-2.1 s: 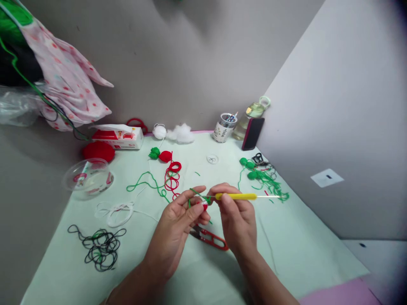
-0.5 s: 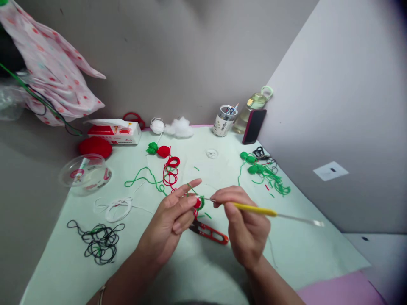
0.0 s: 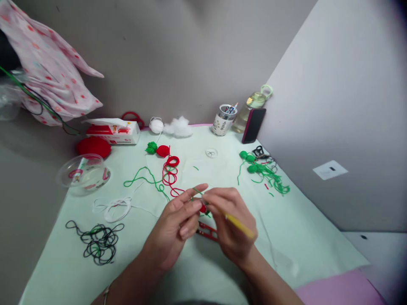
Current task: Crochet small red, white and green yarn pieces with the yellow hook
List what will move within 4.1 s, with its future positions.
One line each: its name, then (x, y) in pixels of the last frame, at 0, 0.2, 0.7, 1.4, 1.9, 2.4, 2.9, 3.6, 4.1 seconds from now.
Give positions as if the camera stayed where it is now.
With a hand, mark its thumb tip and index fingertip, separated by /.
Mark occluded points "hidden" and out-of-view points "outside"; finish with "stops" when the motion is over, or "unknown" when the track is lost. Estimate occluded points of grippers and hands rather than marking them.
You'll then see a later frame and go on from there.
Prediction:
yellow crochet hook: (238, 225) (242, 195) (246, 192) (255, 204) (249, 194) (242, 215) (240, 188) (253, 217) (241, 221)
right hand: (213, 204)/(202, 200) (221, 192)/(210, 196) (227, 192)/(216, 197) (226, 200)/(213, 200) (229, 193)/(218, 196) (216, 201)/(205, 200) (226, 189)/(216, 194) (221, 204)/(207, 202) (214, 204)/(205, 198)

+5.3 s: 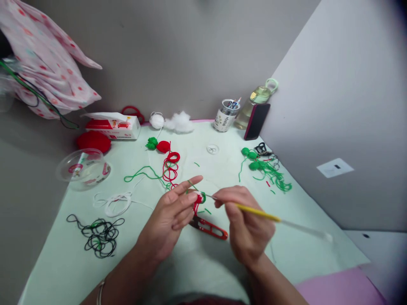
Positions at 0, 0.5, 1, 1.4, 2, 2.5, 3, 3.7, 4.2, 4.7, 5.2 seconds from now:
yellow crochet hook: (257, 213) (247, 191) (256, 193) (245, 185) (247, 227) (237, 224) (244, 185) (249, 194) (251, 190) (249, 192) (258, 207)
right hand: (221, 201)/(208, 197) (227, 190)/(216, 194) (226, 193)/(215, 192) (229, 186)/(217, 190) (218, 202)/(205, 201) (214, 202)/(205, 198) (229, 186)/(217, 191) (227, 192)/(214, 194) (229, 190)/(218, 192) (227, 192)/(214, 194) (224, 199)/(212, 197)

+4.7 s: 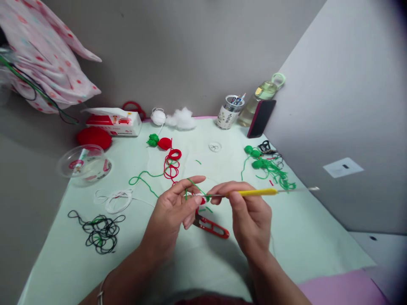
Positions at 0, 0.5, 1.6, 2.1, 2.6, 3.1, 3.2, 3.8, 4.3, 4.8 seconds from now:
yellow crochet hook: (254, 192) (264, 208) (255, 194) (255, 193) (263, 195) (252, 186) (258, 200) (249, 195) (249, 200) (243, 190)
green working yarn strand: (145, 175) (146, 176) (146, 176) (146, 177) (147, 178) (147, 178) (147, 178) (154, 191) stops
right hand: (230, 191)/(217, 194) (227, 198)/(214, 197) (231, 193)/(217, 195) (234, 193)/(219, 194) (231, 191)/(218, 191) (234, 188)/(219, 193) (228, 196)/(214, 196) (224, 190)/(212, 192) (220, 196)/(208, 196) (225, 187)/(215, 190)

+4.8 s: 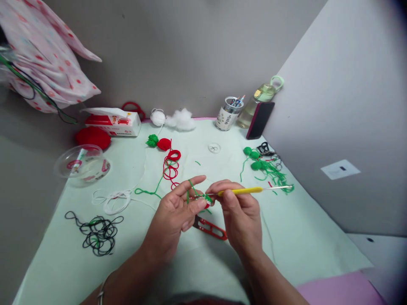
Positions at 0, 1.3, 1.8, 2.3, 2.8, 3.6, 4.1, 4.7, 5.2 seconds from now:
yellow crochet hook: (243, 191) (205, 158) (208, 165) (218, 177) (250, 196) (248, 228) (252, 188) (242, 251) (229, 243)
small red, white and green crochet piece: (207, 202) (172, 179) (171, 184) (178, 192) (201, 199) (204, 198) (203, 203) (206, 206) (201, 207)
green working yarn strand: (154, 192) (128, 193) (113, 198) (116, 197) (149, 192) (150, 191) (152, 192) (154, 192) (157, 193)
left hand: (211, 198)/(206, 178) (174, 173)/(167, 176) (172, 175)/(168, 180) (180, 181)/(174, 185) (204, 194)/(201, 184) (205, 192)/(196, 168) (208, 197)/(202, 174) (208, 200)/(206, 179) (210, 196)/(208, 180)

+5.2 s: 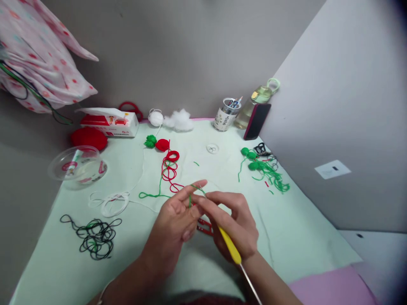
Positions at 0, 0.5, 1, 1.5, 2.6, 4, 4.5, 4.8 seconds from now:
yellow crochet hook: (230, 244) (246, 192) (259, 218) (255, 204) (246, 188) (246, 225) (246, 201) (238, 184)
small red, white and green crochet piece: (201, 208) (206, 202) (198, 204) (206, 205) (206, 204) (206, 204) (205, 203) (201, 211)
green working yarn strand: (156, 195) (157, 196) (158, 196) (160, 197) (161, 196) (167, 198) (163, 198) (166, 197)
left hand: (210, 198)/(207, 181) (206, 197)/(206, 183) (205, 200)/(200, 182) (208, 199)/(205, 181) (205, 199)/(206, 186) (208, 198)/(209, 187) (208, 197)/(204, 177) (203, 206)/(210, 190)
right hand: (208, 208)/(198, 200) (225, 190)/(215, 192) (226, 207)/(212, 204) (230, 197)/(216, 199) (232, 187)/(220, 194) (216, 205)/(207, 199) (219, 197)/(209, 198) (230, 183)/(220, 194)

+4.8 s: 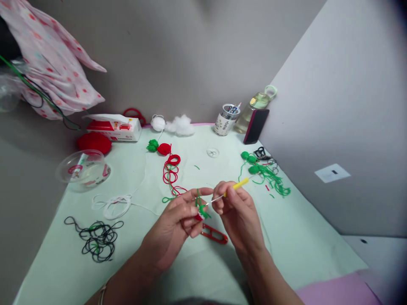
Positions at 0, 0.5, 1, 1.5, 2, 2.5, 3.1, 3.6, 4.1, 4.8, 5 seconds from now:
yellow crochet hook: (237, 186) (241, 192) (244, 188) (239, 248) (251, 194) (254, 202) (223, 250) (249, 200) (255, 206) (249, 200) (250, 198)
small red, white and green crochet piece: (202, 213) (209, 208) (207, 209) (204, 202) (201, 204) (202, 204) (201, 208) (206, 204) stops
green working yarn strand: (168, 199) (169, 198) (173, 189) (172, 187) (171, 185) (171, 186) (170, 199) (173, 188) stops
left hand: (204, 207)/(210, 193) (207, 200)/(207, 186) (205, 200)/(205, 186) (207, 200)/(201, 183) (202, 199)/(202, 184) (203, 199)/(202, 184) (211, 202)/(206, 182) (207, 200)/(205, 183) (205, 198)/(200, 181) (208, 198)/(205, 182) (206, 198)/(204, 183)
right hand: (229, 186)/(220, 196) (224, 192)/(213, 196) (231, 188)/(220, 198) (213, 212)/(202, 209) (233, 193)/(220, 196) (228, 198)/(216, 201) (206, 212)/(198, 208) (225, 195)/(214, 196) (228, 200)/(216, 202) (226, 194)/(215, 196) (229, 197)/(217, 197)

